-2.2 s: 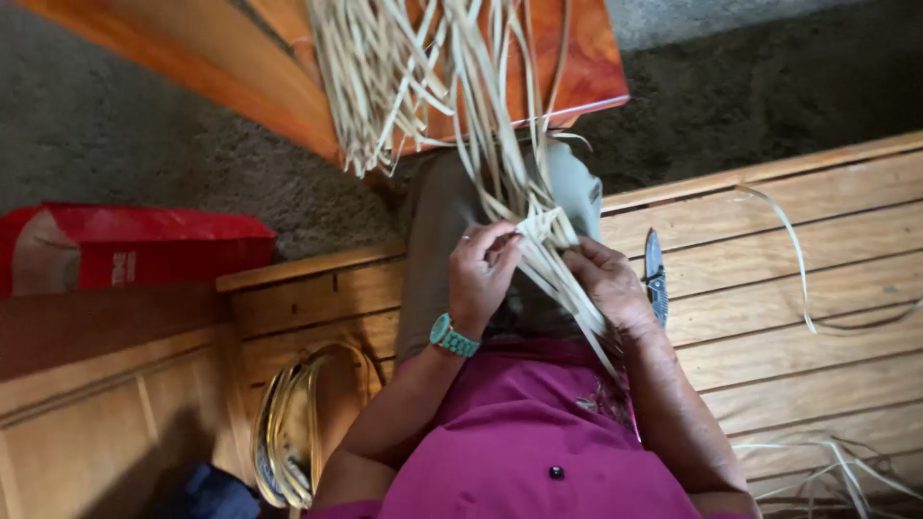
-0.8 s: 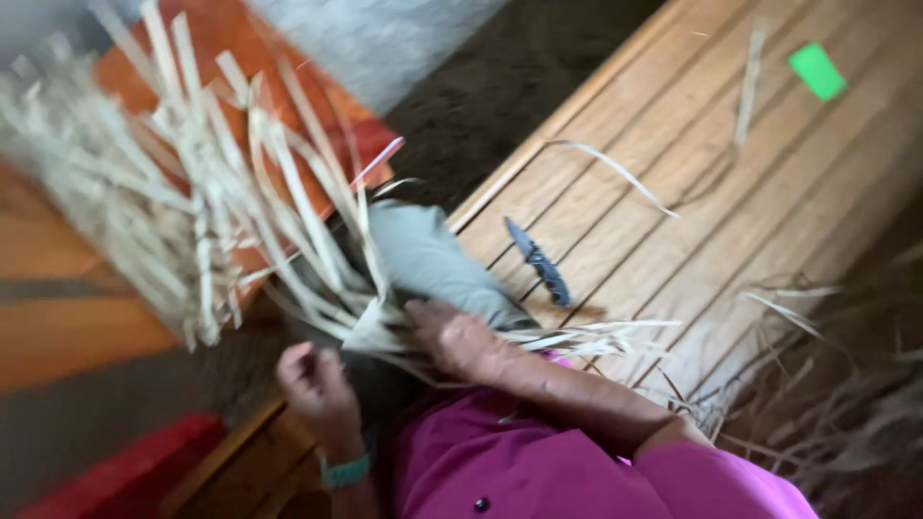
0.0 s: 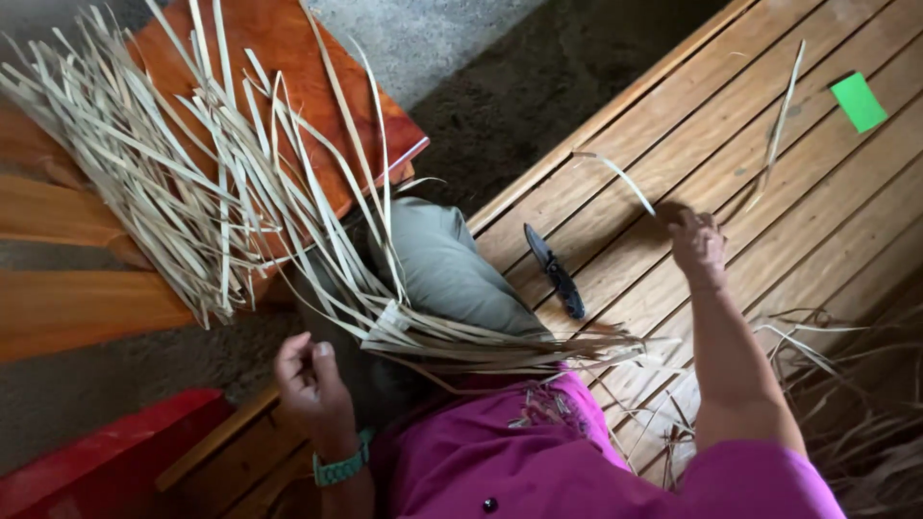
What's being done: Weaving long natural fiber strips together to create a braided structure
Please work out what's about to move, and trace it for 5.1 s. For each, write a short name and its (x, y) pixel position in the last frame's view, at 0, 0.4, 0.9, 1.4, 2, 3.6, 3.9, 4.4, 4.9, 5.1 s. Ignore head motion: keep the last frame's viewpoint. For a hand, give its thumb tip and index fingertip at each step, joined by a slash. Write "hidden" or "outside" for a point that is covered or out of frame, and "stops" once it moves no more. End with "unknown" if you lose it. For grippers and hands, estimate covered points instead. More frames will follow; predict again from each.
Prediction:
single fiber strip: (666, 219) (608, 247) (584, 316) (494, 311) (537, 259) hidden hidden hidden hidden hidden
single fiber strip: hidden hidden hidden hidden hidden hidden (253, 264) (219, 290) (265, 490) (321, 465)
left hand: (317, 349)/(307, 339) (368, 332)/(376, 323) (478, 350)/(475, 343) (434, 365)/(440, 369) (377, 365)/(384, 367) (264, 255)/(245, 249) (265, 264)/(246, 264) (218, 304)/(199, 311) outside/(241, 505) outside
right hand: (674, 221)/(681, 212) (588, 259)/(616, 270) (488, 349)/(488, 348) (571, 233)/(560, 239) (741, 154)/(741, 147) unknown

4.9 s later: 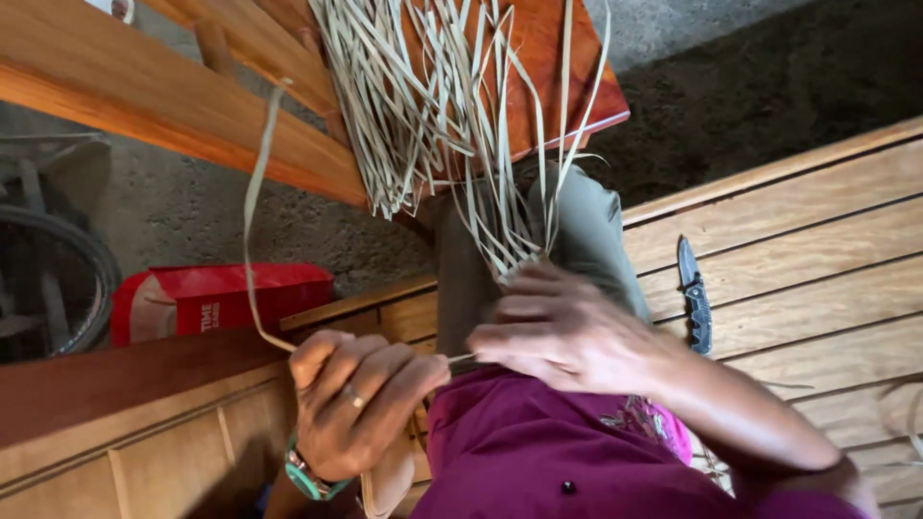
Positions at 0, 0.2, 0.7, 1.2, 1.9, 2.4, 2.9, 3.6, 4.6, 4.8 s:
woven bundle of fiber strips: (519, 264) (519, 264) (519, 264) (525, 284) (513, 280) (511, 277) (509, 280) (505, 278) (516, 280) (516, 278)
single fiber strip: (456, 359) (516, 360) (493, 281) (511, 271) (527, 255) (529, 261) (554, 221) (563, 211) (561, 232) (561, 229)
left hand: (433, 371)/(434, 362) (389, 371)/(409, 374) (451, 275)/(444, 257) (505, 276)/(500, 273) (489, 281)/(492, 280) (497, 278)/(502, 275) (501, 282)/(504, 278) (495, 272)/(493, 280) (503, 266)/(497, 273) (503, 262)/(502, 266)
right hand: (488, 362)/(472, 346) (687, 370)/(669, 339) (534, 266)/(539, 272) (519, 265)/(521, 264) (508, 311)/(519, 302) (506, 300)/(515, 290) (495, 263)/(502, 273) (497, 276)/(506, 268) (514, 282)/(520, 285) (513, 270)/(519, 281)

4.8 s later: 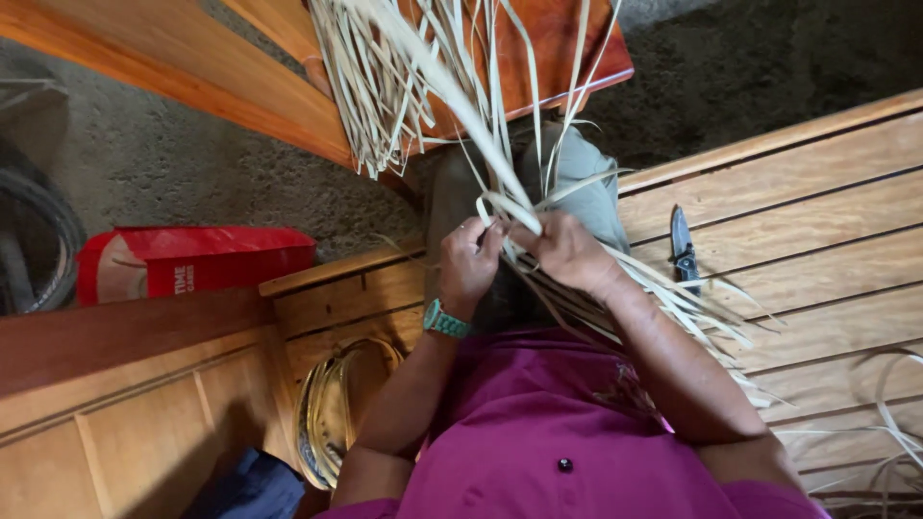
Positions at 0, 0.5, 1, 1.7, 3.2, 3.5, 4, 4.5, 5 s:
single fiber strip: (562, 192) (575, 167) hidden hidden hidden hidden hidden hidden hidden
left hand: (500, 225)/(499, 229) (501, 225)/(501, 221) (493, 221)/(497, 225) (502, 223)/(499, 222) (510, 222)/(509, 215) (507, 223)/(511, 213) (525, 220)/(510, 221) (522, 215)/(510, 223) (510, 239)/(504, 223)
right hand: (511, 233)/(517, 245) (497, 216)/(498, 216) (501, 239)/(506, 230) (518, 243)/(523, 249) (519, 243)/(528, 237) (527, 244)/(546, 248) (505, 217)/(513, 213) (518, 229)/(522, 219) (527, 239)/(535, 231)

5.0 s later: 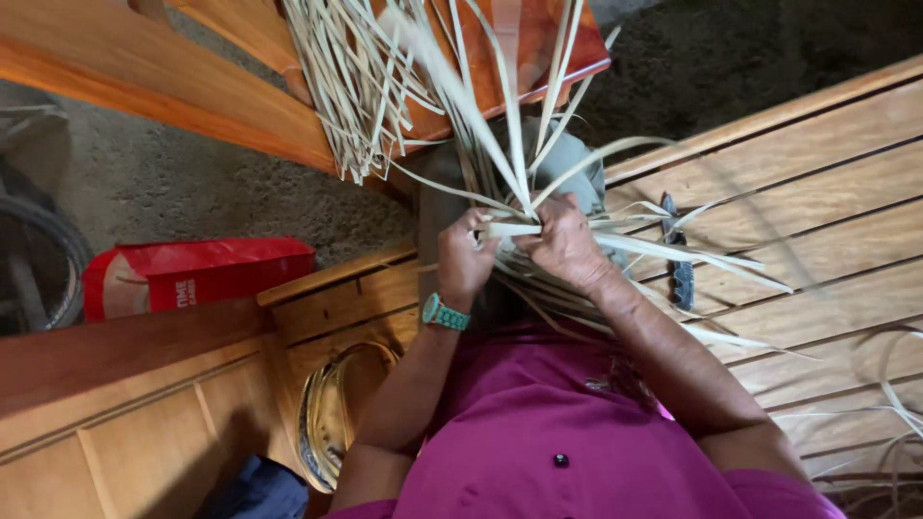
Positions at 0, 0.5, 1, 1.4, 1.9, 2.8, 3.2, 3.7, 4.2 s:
woven bundle of fiber strips: (512, 242) (511, 243) (503, 245) (488, 231) (493, 236) (502, 253) (511, 264) (499, 282) (514, 279)
left hand: (498, 233)/(491, 217) (495, 237)/(494, 215) (486, 231)/(489, 223) (484, 208)/(483, 224) (475, 232)/(495, 225) (463, 210)/(506, 231) (482, 219)/(486, 222) (270, 238)/(258, 249) (515, 269)/(525, 241)
right hand: (515, 232)/(522, 223) (579, 207)/(602, 204) unknown

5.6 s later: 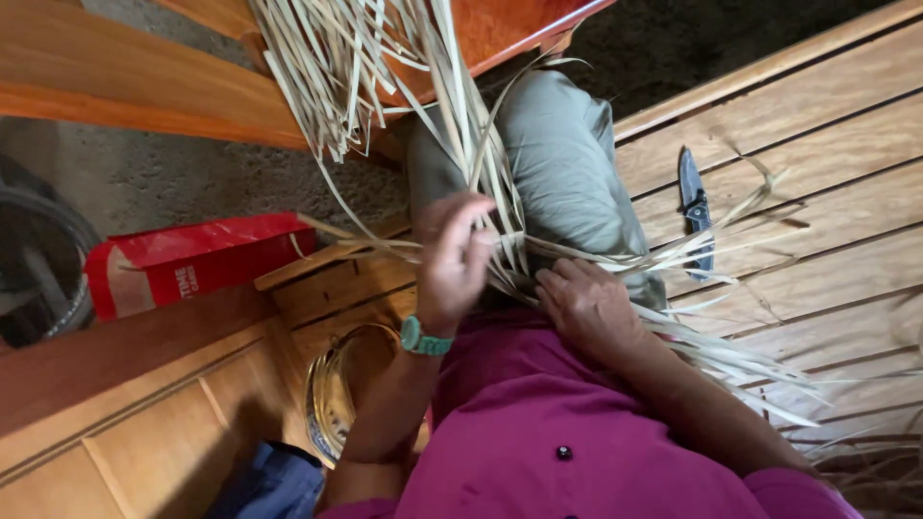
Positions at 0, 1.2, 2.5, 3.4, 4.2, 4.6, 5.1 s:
woven bundle of fiber strips: (511, 255) (496, 251) (495, 241) (490, 203) (486, 207) (486, 208) (480, 213)
left hand: (488, 227)/(491, 210) (442, 235)/(449, 228) (467, 221)/(464, 219) (459, 224)/(461, 209) (470, 214)/(465, 205) (466, 204)/(458, 198) (458, 210)/(458, 205)
right hand: (536, 285)/(542, 286) (527, 272)/(530, 263) (497, 290)/(526, 207) (532, 213)/(522, 202) (533, 234)/(516, 234) (533, 233)/(518, 238) (516, 231)/(511, 210)

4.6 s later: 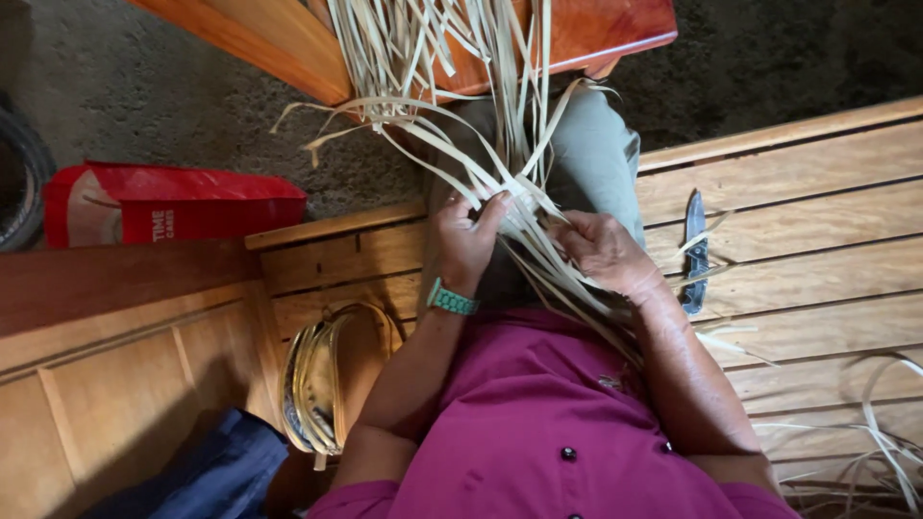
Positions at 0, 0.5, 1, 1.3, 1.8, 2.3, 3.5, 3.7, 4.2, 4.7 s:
woven bundle of fiber strips: (519, 206) (515, 210) (512, 217) (512, 221) (514, 225) (518, 231) (523, 241) (523, 241) (523, 241) (516, 220)
single fiber strip: hidden hidden hidden hidden hidden (447, 41) (578, 180) (531, 204) (475, 225) (503, 210)
left hand: (505, 198)/(497, 191) (495, 202)/(495, 197) (457, 212)/(472, 208) (475, 223)/(477, 219) (487, 225)/(478, 232) (452, 70)/(452, 62) (544, 191)/(567, 186) (527, 233)/(541, 226) (466, 238)/(464, 235) (481, 228)/(482, 223)
right hand: (562, 239)/(546, 241) (552, 232)/(549, 212) (532, 240)/(535, 231) (529, 247)/(534, 236) (548, 245)/(548, 246) (554, 244)/(553, 245) (583, 238)/(597, 208) (534, 242)/(527, 205) (490, 212)/(493, 205) (522, 196)/(524, 176)

